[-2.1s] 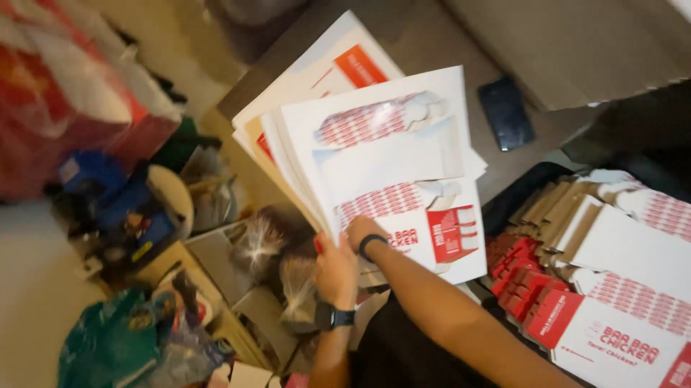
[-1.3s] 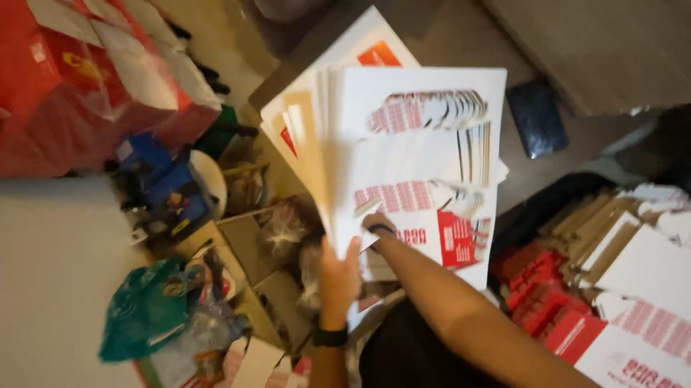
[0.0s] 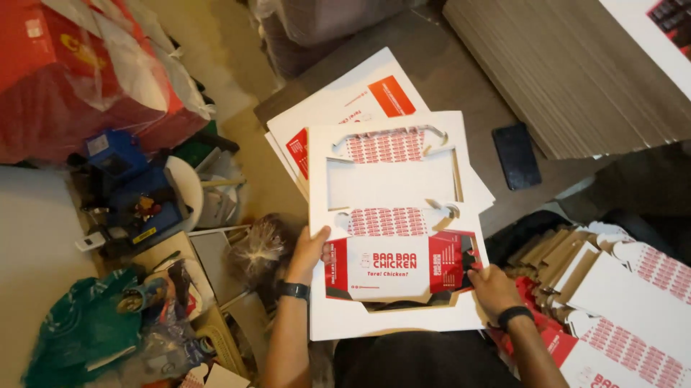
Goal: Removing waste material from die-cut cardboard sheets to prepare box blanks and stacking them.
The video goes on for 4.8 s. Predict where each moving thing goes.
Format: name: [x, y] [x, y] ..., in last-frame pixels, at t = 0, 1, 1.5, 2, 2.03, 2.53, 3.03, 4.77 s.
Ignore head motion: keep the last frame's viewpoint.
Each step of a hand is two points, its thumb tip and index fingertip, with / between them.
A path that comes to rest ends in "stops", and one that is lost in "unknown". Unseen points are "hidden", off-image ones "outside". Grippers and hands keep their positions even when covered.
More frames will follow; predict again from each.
white cardboard waste frames: [395, 221] [415, 143] [407, 247] [441, 143] [446, 132] outside outside [676, 69]
bunch of red and white box blanks: [396, 213] [385, 204] stops
left hand: [330, 228]/[325, 232] [325, 212]/[292, 184] [320, 285]/[314, 241] [318, 233]/[309, 180] [316, 223]/[310, 173] [557, 29]/outside [666, 7]/outside unknown
right hand: [471, 269]/[482, 274] [503, 157]/[504, 106] [498, 255]/[493, 201] [561, 210]/[599, 138] [581, 197]/[615, 123] outside outside unknown

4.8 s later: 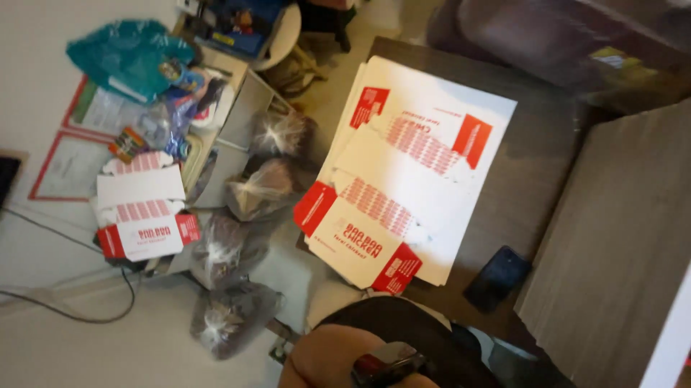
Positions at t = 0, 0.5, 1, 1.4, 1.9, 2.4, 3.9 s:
bunch of red and white box blanks: [387, 199] [379, 191] [376, 188] [350, 192] [376, 319] [359, 322] [359, 322]
bunch of printed die-cut cardboard sheets: [426, 113] [426, 113] [426, 113] [426, 113] [426, 113] [426, 113] [400, 165]

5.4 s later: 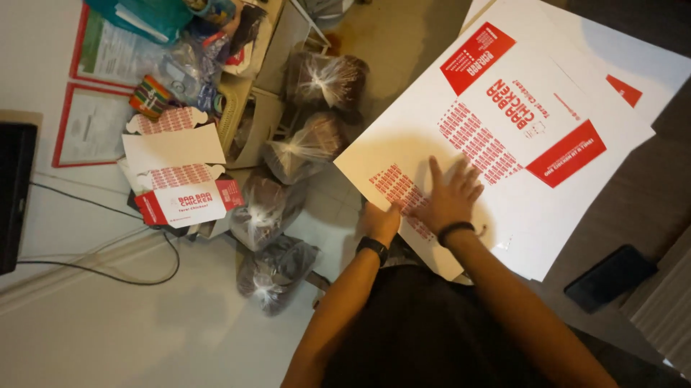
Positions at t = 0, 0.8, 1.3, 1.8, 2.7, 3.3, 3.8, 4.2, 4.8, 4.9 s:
bunch of printed die-cut cardboard sheets: [491, 151] [501, 137] [481, 167] [475, 168] [478, 166] [481, 163] [478, 166] [479, 165] [481, 166] [478, 161]
left hand: [403, 204]/[383, 205] [407, 233]/[397, 218] [390, 238]/[379, 235] [437, 267]/[493, 239] [442, 254]/[487, 227] [486, 254]/[484, 181] [494, 247]/[485, 183] [498, 242]/[482, 179] [482, 240]/[481, 182] [460, 252]/[483, 192]
right hand: [405, 215]/[432, 157] [410, 180]/[432, 149] [488, 238]/[504, 231] [463, 286]/[445, 266] [456, 268]/[458, 270] [455, 259]/[460, 269] [487, 242]/[496, 245] [479, 248]/[492, 253] [454, 260]/[446, 271] [446, 265]/[438, 279]

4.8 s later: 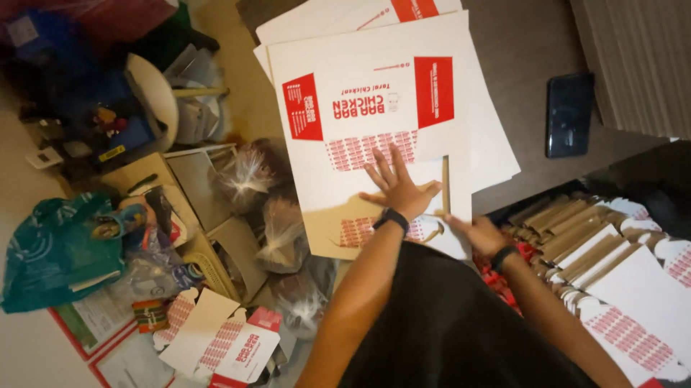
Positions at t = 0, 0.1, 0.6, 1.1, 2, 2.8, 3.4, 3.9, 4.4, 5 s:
bunch of printed die-cut cardboard sheets: [373, 142] [367, 141] [370, 149] [371, 154] [385, 145] [374, 154] [375, 148] [381, 148] [371, 160] [340, 171]
left hand: [438, 184]/[392, 146] [433, 209]/[400, 152] [414, 225]/[412, 181] [316, 211]/[297, 205] [334, 217]/[328, 218] [347, 240]/[340, 242] [347, 261]/[342, 252] [344, 251]/[333, 252] [339, 264]/[335, 255] [360, 273]/[354, 271]
right hand: [440, 215]/[449, 223] [440, 222]/[451, 234] [443, 229]/[459, 237] [409, 221]/[414, 206] [331, 220]/[344, 221] [335, 255]/[363, 250] [341, 243]/[365, 242] [336, 237]/[353, 219] [389, 248]/[382, 262] [370, 259]/[363, 240]

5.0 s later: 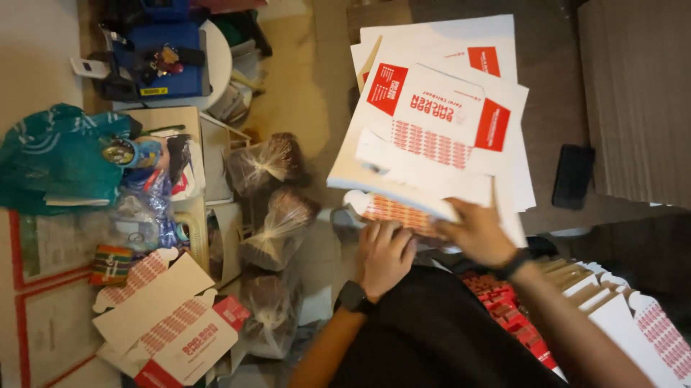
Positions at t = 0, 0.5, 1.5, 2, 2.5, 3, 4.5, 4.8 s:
bunch of printed die-cut cardboard sheets: [434, 140] [427, 146] [472, 169] [465, 156] [465, 157] [460, 159] [459, 164] [441, 171]
left hand: [416, 239]/[410, 237] [401, 228]/[405, 213] [384, 228]/[372, 224] [394, 222]/[369, 224] [396, 218]/[373, 227] [390, 226]/[373, 235] [395, 219]/[375, 218] [360, 214]/[346, 180]
right hand: [434, 225]/[430, 208] [423, 220]/[425, 199] [577, 96]/[515, 88] [421, 206]/[423, 207] [399, 229]/[410, 230] [397, 228]/[407, 226] [402, 219]/[405, 220] [493, 250]/[491, 258]

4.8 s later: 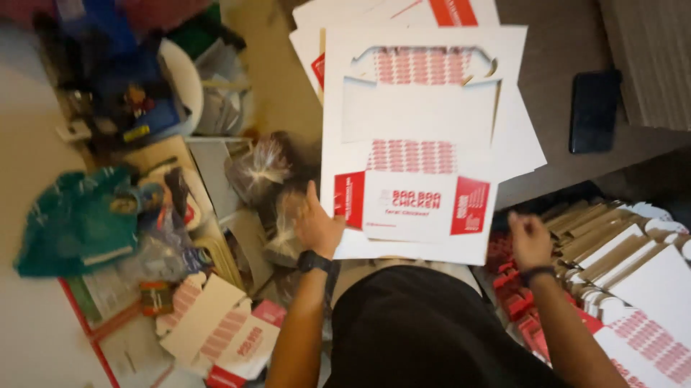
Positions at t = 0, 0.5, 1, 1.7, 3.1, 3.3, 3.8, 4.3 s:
bunch of printed die-cut cardboard sheets: [416, 145] [416, 145] [423, 148] [428, 143] [432, 145] [423, 143] stops
left hand: [338, 213]/[314, 183] [466, 238]/[486, 171] [467, 220]/[484, 166] [469, 198]/[478, 131] [471, 194]/[474, 130] [472, 167]/[464, 116] [489, 164]/[464, 102] [489, 165]/[466, 101]
right hand: [503, 211]/[505, 218] [474, 244]/[466, 258] [479, 250]/[476, 266] [505, 170]/[482, 185] [494, 172]/[488, 179] [489, 176]/[485, 184] [482, 176]/[490, 180] [487, 182]/[494, 183]

